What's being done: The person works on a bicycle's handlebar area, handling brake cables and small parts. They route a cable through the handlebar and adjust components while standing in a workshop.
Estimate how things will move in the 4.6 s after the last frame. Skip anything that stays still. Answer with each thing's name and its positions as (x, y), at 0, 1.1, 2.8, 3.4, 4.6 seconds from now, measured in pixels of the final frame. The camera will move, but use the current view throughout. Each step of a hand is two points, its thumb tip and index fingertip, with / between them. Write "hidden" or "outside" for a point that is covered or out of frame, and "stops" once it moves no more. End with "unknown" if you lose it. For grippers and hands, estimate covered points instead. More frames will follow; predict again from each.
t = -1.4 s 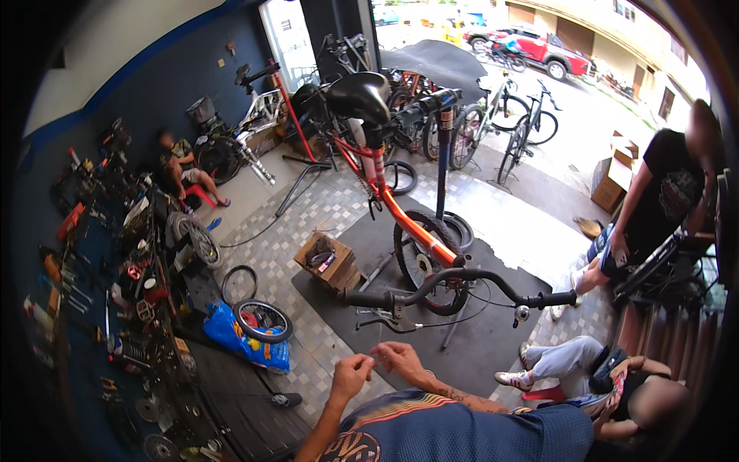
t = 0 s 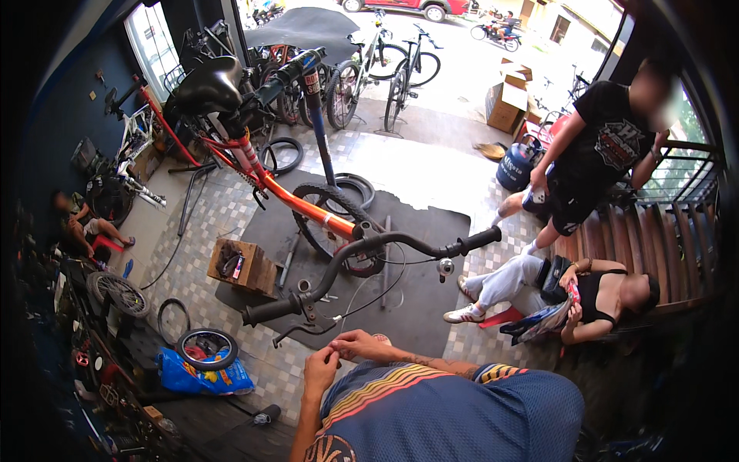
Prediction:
thin steel brake cable: (333, 349) hidden (364, 364) hidden (283, 399)
left hand: (336, 353)/(337, 355) (325, 387)/(327, 387) (279, 453)/(289, 452) (280, 445)/(283, 445) (180, 412)/(192, 417)
right hand: (335, 344)/(332, 351) (313, 387)/(303, 384) (460, 225)/(455, 224) (446, 237)/(442, 234) (388, 358)/(393, 354)

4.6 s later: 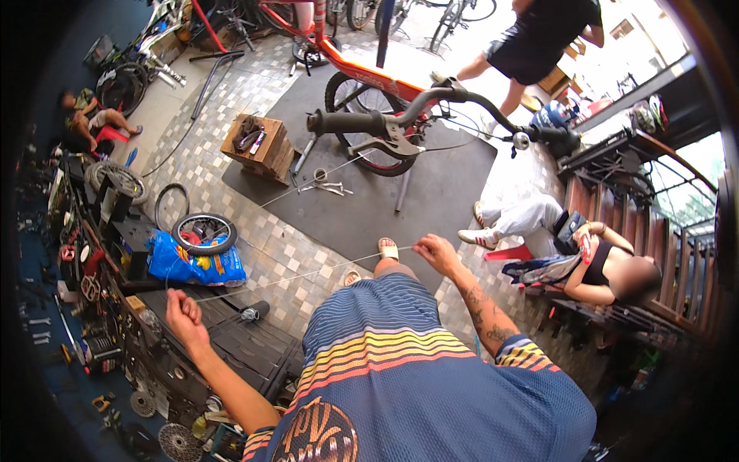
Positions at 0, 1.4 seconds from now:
thin steel brake cable: (294, 277) (333, 228)
left hand: (166, 291)/(179, 297) (221, 305)/(221, 302)
right hand: (414, 250)/(419, 248) (417, 166)/(419, 172)

